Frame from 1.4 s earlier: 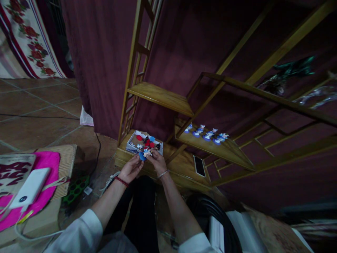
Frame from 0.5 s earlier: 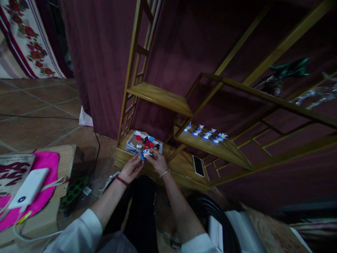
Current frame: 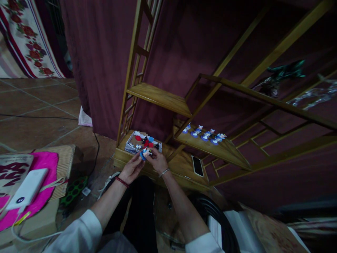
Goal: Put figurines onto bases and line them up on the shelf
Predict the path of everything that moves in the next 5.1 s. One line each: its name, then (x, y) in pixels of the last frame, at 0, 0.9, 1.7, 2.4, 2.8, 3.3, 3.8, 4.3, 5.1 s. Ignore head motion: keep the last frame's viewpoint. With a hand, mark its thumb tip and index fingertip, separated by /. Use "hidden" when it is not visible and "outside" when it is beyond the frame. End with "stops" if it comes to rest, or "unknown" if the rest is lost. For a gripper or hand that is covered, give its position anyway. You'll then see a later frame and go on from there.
white cat figurine with light blue base: (145, 153) (147, 154) (147, 155) (147, 155) (148, 155) (152, 155) (161, 159) (178, 162) (198, 165)
left hand: (142, 158)/(142, 152) (144, 160)/(143, 151) (143, 160)/(143, 154) (144, 161)/(143, 153) (145, 161)/(144, 153) (148, 161)/(147, 154) (158, 164)/(158, 158) (174, 167)/(174, 159) (196, 171)/(196, 164)
right hand: (146, 155)/(146, 150) (146, 155)/(148, 152) (147, 157)/(146, 152) (146, 156)/(147, 153) (148, 156)/(149, 152) (151, 157)/(151, 152) (162, 160)/(161, 155) (179, 165)/(178, 159) (197, 170)/(197, 164)

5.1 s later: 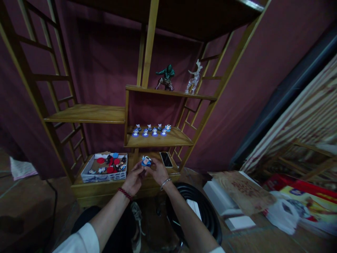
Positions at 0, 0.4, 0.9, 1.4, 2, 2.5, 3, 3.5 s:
white cat figurine with light blue base: (146, 162) (156, 158) (165, 153) (172, 148) (177, 141) (178, 137) (177, 135) (176, 133)
left hand: (145, 168)/(143, 161) (154, 164)/(153, 158) (163, 158)/(163, 152) (168, 154)/(169, 149) (175, 146)/(177, 142) (176, 143)/(178, 139) stops
right hand: (145, 167)/(146, 161) (155, 163)/(155, 157) (165, 158)/(165, 151) (171, 153)/(171, 146) (175, 147)/(176, 140) (177, 141)/(179, 135) (176, 138)/(178, 132) (174, 136)/(177, 129)

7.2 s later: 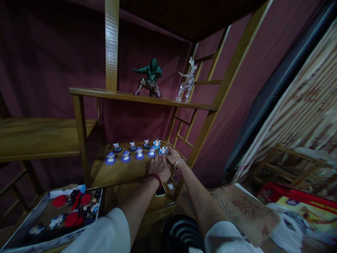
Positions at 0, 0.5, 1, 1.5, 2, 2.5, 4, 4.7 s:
left hand: (168, 166)/(163, 156) (168, 166)/(163, 156) (167, 165)/(162, 155) (167, 172)/(167, 164) (163, 188)/(166, 175) (149, 210)/(155, 199) (55, 235)/(65, 227) (51, 221)/(55, 221)
right hand: (164, 156)/(162, 147) (163, 156)/(162, 149) (164, 156)/(164, 148) (166, 160)/(169, 151) (167, 166)/(165, 163) (152, 187)/(149, 184) (74, 217)/(68, 217) (75, 202)/(79, 193)

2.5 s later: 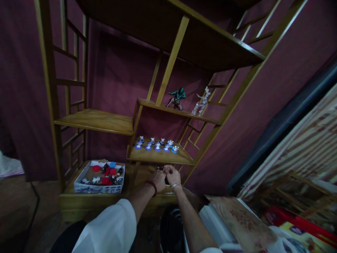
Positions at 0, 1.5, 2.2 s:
left hand: (164, 181)/(168, 177) (104, 183)/(108, 181) (99, 177)/(99, 178)
right hand: (167, 169)/(164, 168) (113, 178)/(109, 177) (110, 170)/(111, 166)

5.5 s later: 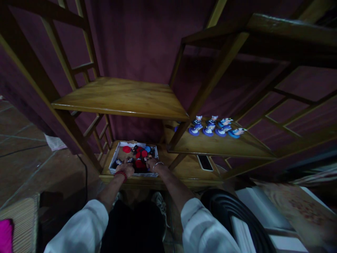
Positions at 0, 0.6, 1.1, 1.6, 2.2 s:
round purple base: hidden (143, 168) (139, 166) (135, 166) (127, 157)
right hand: (151, 169)/(147, 169) (145, 166)/(144, 166) (142, 165)/(141, 164) (137, 164)/(136, 165) (133, 161)/(130, 158)

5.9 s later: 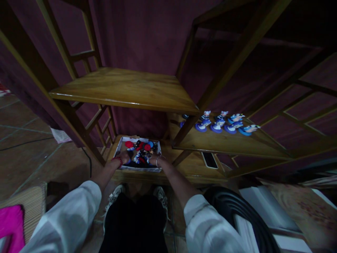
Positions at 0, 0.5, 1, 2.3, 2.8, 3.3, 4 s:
round purple base: hidden (131, 160) (129, 153) (130, 152) (132, 154) (137, 162) (139, 177)
small black and white cat figurine: hidden hidden (140, 152) (146, 155) (145, 156) (145, 159) (146, 169)

